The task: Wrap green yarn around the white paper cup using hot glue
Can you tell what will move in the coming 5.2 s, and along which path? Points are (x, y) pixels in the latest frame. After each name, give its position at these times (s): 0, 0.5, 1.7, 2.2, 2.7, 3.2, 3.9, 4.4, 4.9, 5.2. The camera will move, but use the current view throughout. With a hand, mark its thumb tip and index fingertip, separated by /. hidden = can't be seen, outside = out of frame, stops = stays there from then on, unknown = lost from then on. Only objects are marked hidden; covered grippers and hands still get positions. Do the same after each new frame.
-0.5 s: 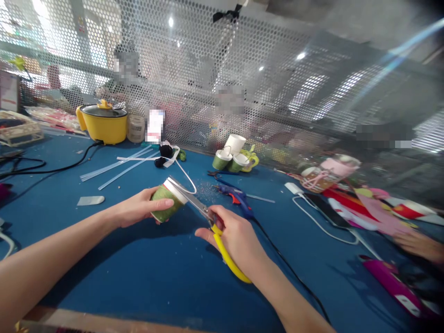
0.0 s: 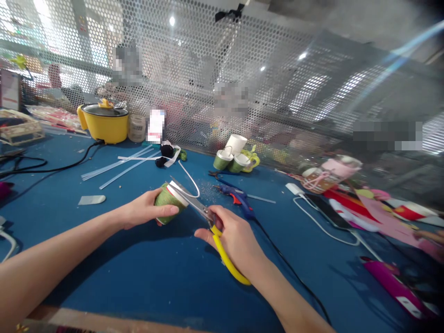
yarn-wrapped paper cup: (171, 203) (168, 200) (170, 197) (169, 196) (168, 196) (168, 197) (167, 194) (171, 200) (180, 218) (182, 220)
yellow and red scissors: (214, 228) (215, 228) (237, 226) (237, 239) (242, 243) (258, 236) (264, 239) stops
white paper rim strip: (194, 181) (163, 177) (198, 209) (198, 209) (198, 209) (198, 209) (209, 201) hidden hidden hidden
left hand: (182, 209)/(179, 202) (179, 207)/(176, 199) (172, 209)/(177, 189) (167, 206)/(178, 189) (164, 202)/(177, 190) (165, 203)/(177, 191) (165, 196)/(174, 190) (170, 207)/(179, 194) (185, 239)/(186, 213) (187, 242)/(186, 207)
right hand: (193, 230)/(206, 219) (193, 232)/(207, 220) (223, 226)/(228, 221) (244, 237)/(235, 232) (250, 244)/(240, 240) (258, 233)/(248, 226) (217, 213)/(211, 214) unknown

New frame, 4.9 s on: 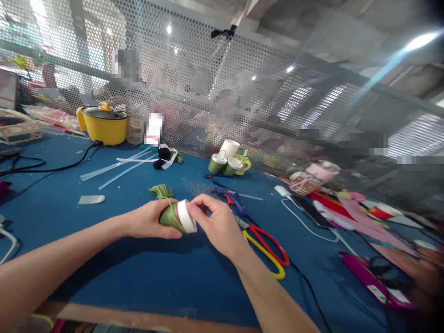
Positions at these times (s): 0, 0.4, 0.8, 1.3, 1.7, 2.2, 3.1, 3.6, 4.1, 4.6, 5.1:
yarn-wrapped paper cup: (178, 216) (180, 218) (179, 218) (178, 217) (179, 214) (177, 212) (173, 210) (178, 210) (196, 193) (207, 183) (152, 164)
left hand: (183, 235)/(184, 212) (184, 238)/(183, 206) (182, 239)/(185, 206) (181, 235)/(182, 204) (185, 228)/(180, 205) (183, 215)/(184, 211) (170, 190)/(186, 218) (184, 228)/(180, 197) (182, 222)/(189, 214) (177, 207)/(171, 193) (155, 164)/(151, 152)
right hand: (188, 202)/(190, 213) (187, 206)/(195, 221) (192, 204)/(195, 220) (193, 208)/(193, 218) (197, 206)/(195, 215) (204, 199)/(201, 205) (198, 200)/(197, 210) (190, 206)/(189, 210) (210, 191)/(208, 191) (220, 188)/(218, 187) (184, 199)/(180, 189)

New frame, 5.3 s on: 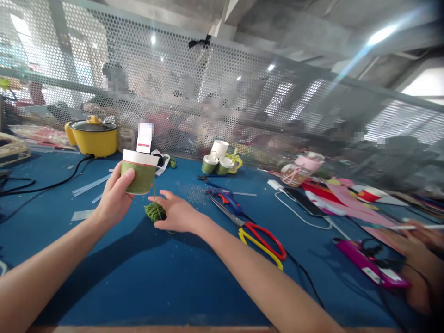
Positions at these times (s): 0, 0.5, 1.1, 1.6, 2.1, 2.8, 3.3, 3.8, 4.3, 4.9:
yarn-wrapped paper cup: (139, 173) (156, 186) (166, 210) (168, 204) stops
green yarn bundle: (155, 212) (180, 164) stops
blue hot glue gun: (224, 196) (224, 196) (224, 196) (224, 196) (224, 196) (227, 186) (220, 210) stops
left hand: (135, 169)/(140, 164) (153, 181)/(159, 179) (164, 193)/(179, 210) (171, 201)/(169, 199) (170, 203)/(166, 191) (166, 204)/(166, 188) (165, 204)/(164, 185) (166, 205)/(164, 186) (164, 210)/(164, 189) (163, 213)/(164, 190)
right hand: (157, 224)/(150, 202) (183, 189)/(181, 185) (184, 196)/(184, 207) (183, 201)/(185, 212) (225, 187)/(226, 187) (219, 195)/(220, 198) (208, 219)/(211, 227) (205, 220)/(208, 224) (208, 218)/(213, 228) (209, 221)/(214, 230)

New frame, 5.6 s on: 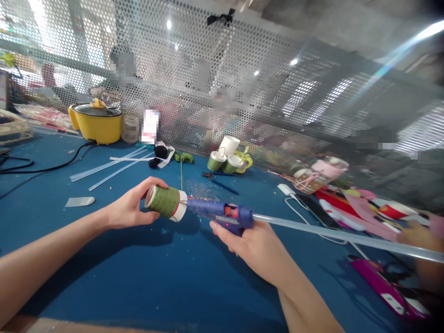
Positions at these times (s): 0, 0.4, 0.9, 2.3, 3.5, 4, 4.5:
blue hot glue gun: (224, 214) (224, 216) (224, 214) (222, 209) (231, 191) (230, 200) (230, 200)
left hand: (157, 213)/(166, 190) (162, 209)/(164, 187) (162, 211)/(165, 189) (162, 214)/(166, 191) (166, 208)/(168, 185) (166, 203)/(168, 183) (169, 208)/(170, 193)
right hand: (212, 221)/(216, 231) (212, 223)/(213, 228) (212, 222)/(217, 232) (214, 218)/(215, 227) (227, 186)/(230, 199) (195, 192)/(189, 193) (192, 206)/(193, 213)

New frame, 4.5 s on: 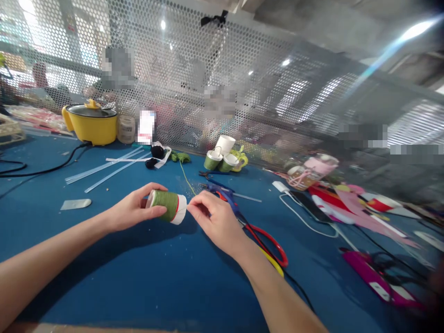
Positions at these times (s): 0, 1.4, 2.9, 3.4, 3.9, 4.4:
yarn-wrapped paper cup: (167, 206) (173, 224) (171, 227) (168, 225) (167, 225) (170, 233)
left hand: (167, 208)/(167, 193) (165, 231)/(177, 209) (173, 229)/(176, 213) (169, 233)/(173, 213) (170, 230)/(172, 213) (171, 240)/(175, 219)
right hand: (190, 205)/(190, 213) (188, 206)/(193, 211) (182, 212)/(188, 219) (178, 215)/(184, 220) (177, 215)/(182, 220) (169, 166)/(170, 175)

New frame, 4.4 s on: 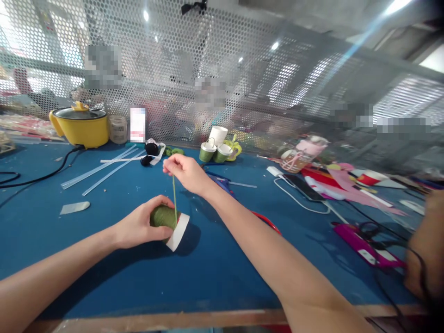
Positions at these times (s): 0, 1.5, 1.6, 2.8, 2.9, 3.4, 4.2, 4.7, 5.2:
yarn-wrapped paper cup: (170, 225) (159, 199) (158, 198) (159, 200) (159, 200) (160, 202) (160, 204) (160, 202) (162, 206)
blue hot glue gun: (223, 184) (214, 189) (209, 197) (203, 207) (204, 206) (207, 203) (209, 201) (207, 206) (209, 199)
left hand: (171, 231)/(173, 212) (162, 206)/(153, 163) (161, 204)/(152, 163) (161, 206)/(153, 163) (161, 206)/(153, 163) (161, 208)/(155, 164) (160, 213)/(157, 167) (161, 209)/(155, 164) (160, 215)/(160, 168)
right hand: (162, 161)/(165, 170) (206, 203)/(205, 204) (203, 208)/(205, 213) (203, 215)/(202, 216) (204, 214)/(203, 216) (205, 213)/(205, 215) (206, 212)/(208, 217) (206, 217)/(207, 222) (205, 208)/(206, 213)

